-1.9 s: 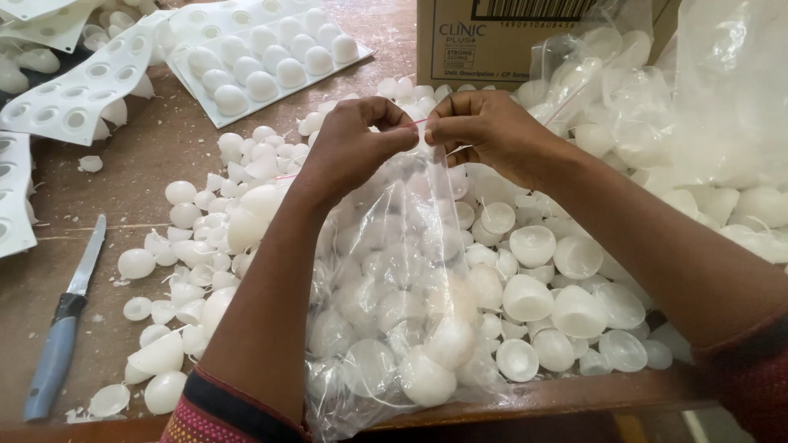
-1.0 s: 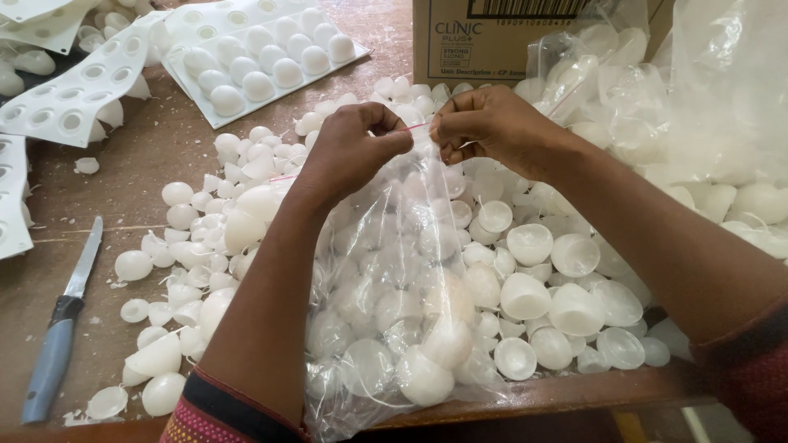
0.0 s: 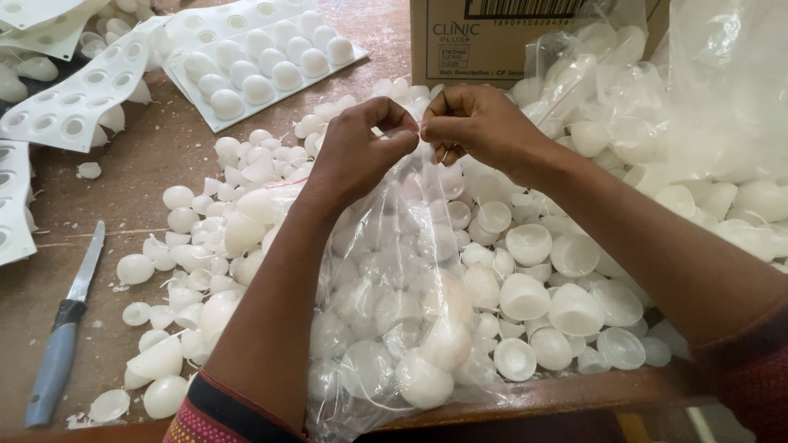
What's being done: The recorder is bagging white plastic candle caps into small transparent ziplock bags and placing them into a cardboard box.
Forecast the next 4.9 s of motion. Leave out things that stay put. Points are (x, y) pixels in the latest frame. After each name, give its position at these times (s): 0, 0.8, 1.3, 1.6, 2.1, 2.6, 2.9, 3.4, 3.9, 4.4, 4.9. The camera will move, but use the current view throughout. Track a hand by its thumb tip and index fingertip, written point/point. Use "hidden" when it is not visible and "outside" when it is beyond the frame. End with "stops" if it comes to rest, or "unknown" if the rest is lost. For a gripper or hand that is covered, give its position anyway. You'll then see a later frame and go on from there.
left hand: (410, 135)/(404, 131) (405, 136)/(397, 136) (411, 135)/(394, 141) (406, 136)/(395, 142) (394, 145)/(389, 148) (398, 143)/(394, 149) (398, 143)/(391, 144) (395, 141)/(388, 145) (396, 143)/(386, 146) (392, 140)/(392, 149) (393, 144)/(385, 147)
right hand: (425, 127)/(426, 131) (431, 132)/(437, 135) (414, 132)/(416, 138) (418, 131)/(422, 140) (422, 130)/(421, 139) (420, 130)/(420, 140) (415, 134)/(418, 145) (410, 136)/(412, 141) (416, 133)/(419, 144) (417, 139)/(421, 143) (415, 140)/(417, 148)

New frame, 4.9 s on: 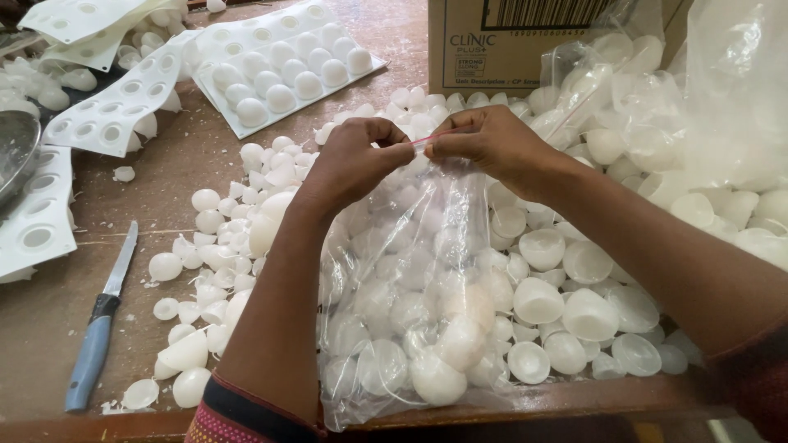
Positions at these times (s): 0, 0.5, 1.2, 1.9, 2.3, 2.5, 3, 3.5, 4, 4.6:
ziplock bag with red seal, holding caps: (406, 285) (409, 280) (412, 270) (415, 259) (418, 253) (417, 251) (417, 246) (406, 223) (408, 166) (401, 194)
left hand: (409, 153)/(401, 156) (395, 154)/(392, 161) (379, 150)/(373, 156) (360, 147)/(351, 152) (357, 143)/(351, 150) (350, 144)/(345, 148) (349, 144)/(343, 149) (328, 106)/(325, 105) (364, 146)/(366, 128) (338, 142)/(327, 146)
right hand: (431, 149)/(432, 157) (435, 146)/(436, 150) (438, 140)/(442, 145) (447, 131)/(451, 137) (449, 128)/(453, 134) (451, 127)/(454, 133) (452, 122)/(456, 128) (443, 142)/(437, 126) (437, 146)/(428, 90) (488, 67)/(430, 94)

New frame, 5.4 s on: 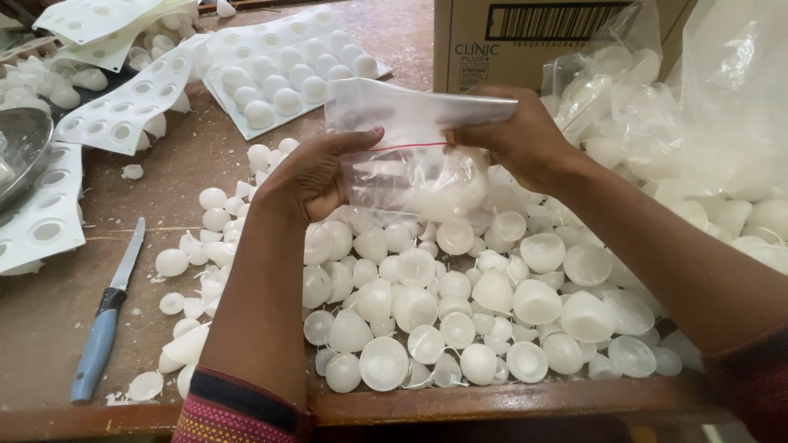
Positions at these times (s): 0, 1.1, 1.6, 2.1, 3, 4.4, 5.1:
ziplock bag with red seal, holding caps: (416, 150) (394, 119) (399, 195) outside outside hidden hidden
left hand: (350, 107)/(385, 116) (339, 111)/(363, 103) (330, 240)/(337, 167) outside outside (403, 201)/(407, 194) (528, 161)/(516, 148)
right hand: (450, 134)/(445, 121) (432, 145)/(444, 87) (441, 168)/(426, 122) outside outside (564, 281)/(544, 243) unknown

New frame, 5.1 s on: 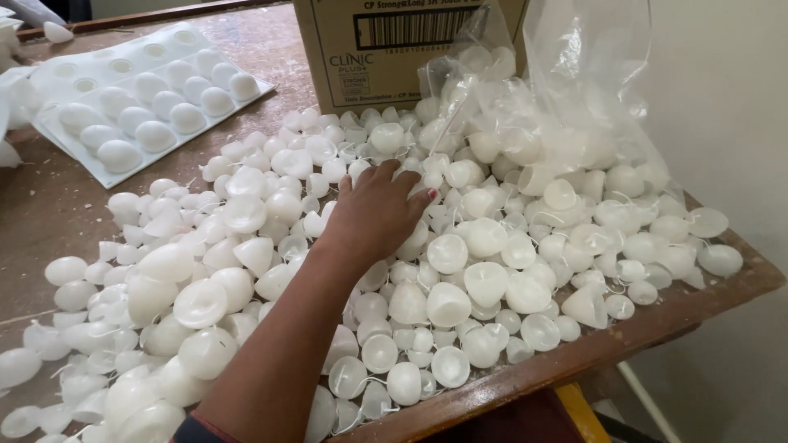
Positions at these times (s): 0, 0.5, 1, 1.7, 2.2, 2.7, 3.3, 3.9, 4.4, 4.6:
small clear ziplock bag: hidden hidden hidden (353, 164) (318, 144) (328, 155) (351, 163) (347, 152) (366, 147) (374, 143)
left hand: (429, 194)/(416, 179) (427, 191)/(415, 176) (420, 192)/(414, 180) (344, 149)/(343, 142) (300, 142)/(275, 122) (308, 127)/(292, 133) (321, 131)/(308, 129) (254, 124)/(258, 127) (301, 118)/(299, 128) (328, 147)/(322, 133)

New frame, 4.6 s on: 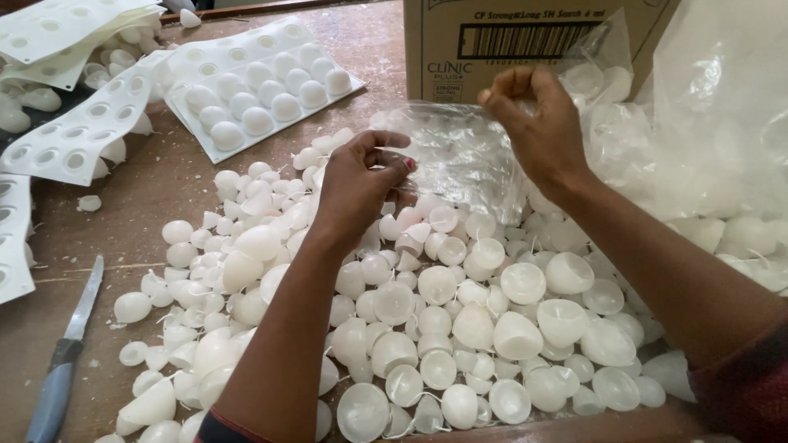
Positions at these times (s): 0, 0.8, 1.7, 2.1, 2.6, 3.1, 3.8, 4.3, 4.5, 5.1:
small clear ziplock bag: (453, 160) (432, 197) (372, 149) (427, 157) (409, 234) (406, 229) (396, 237) (403, 249) (405, 253) (413, 246)
white candle cap: (569, 273) (569, 273) (569, 273) (569, 273) (569, 273) (569, 273) (569, 273) (569, 273) (569, 273) (423, 252)
left hand: (407, 160)/(403, 144) (381, 151)/(381, 149) (339, 153)/(311, 143) (319, 110)/(335, 128) (397, 172)/(395, 164) (401, 156)/(388, 155) (394, 134)/(392, 140) (417, 152)/(414, 157) (418, 152)/(415, 155) (434, 155)/(428, 149)
right hand: (487, 107)/(501, 93) (465, 114)/(470, 119) (431, 186)/(418, 137) (476, 84)/(471, 85) (428, 165)/(423, 160) (431, 139)/(415, 155) (447, 150)/(453, 183) (538, 291)/(522, 252) (541, 273)/(530, 243) (463, 120)/(450, 143)

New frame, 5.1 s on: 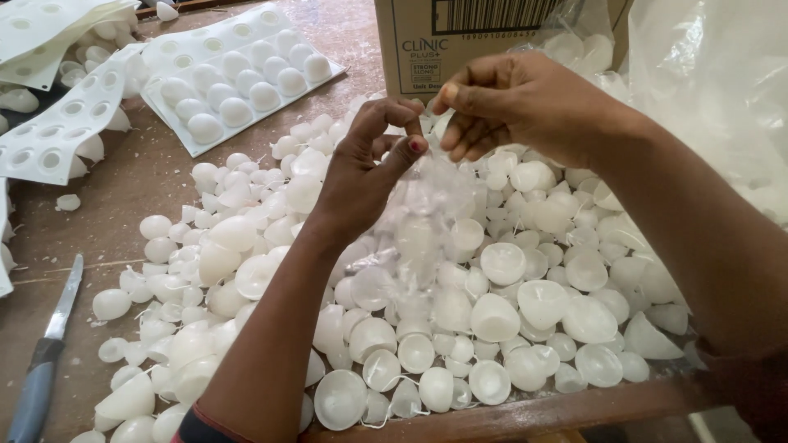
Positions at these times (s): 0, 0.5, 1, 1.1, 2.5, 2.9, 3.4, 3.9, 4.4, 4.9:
small clear ziplock bag: (406, 234) (412, 221) (418, 212) (418, 209) (413, 193) (436, 169) (429, 165) (446, 166) (442, 168) (427, 166)
white candle cap: (502, 262) (497, 237) (428, 173) (415, 190) hidden hidden hidden hidden hidden hidden
white candle cap: (542, 303) (542, 303) (542, 303) (542, 303) (412, 187) hidden hidden hidden hidden hidden
left hand: (425, 140)/(419, 135) (413, 128)/(401, 126) (430, 140)/(413, 132) (424, 137)/(407, 131) (410, 122)/(400, 122) (397, 122)/(388, 77) (385, 116)/(406, 114) (401, 122)/(425, 136) (424, 167)/(420, 157) (367, 122)/(371, 135)
right hand: (453, 103)/(441, 128) (508, 246)/(510, 212) (455, 124)/(437, 142) (461, 131)/(437, 141) (452, 124)/(423, 156) (475, 133)/(471, 122) (471, 116)/(468, 103) (469, 127)/(470, 134) (496, 65)/(492, 71) (455, 153)/(446, 148)

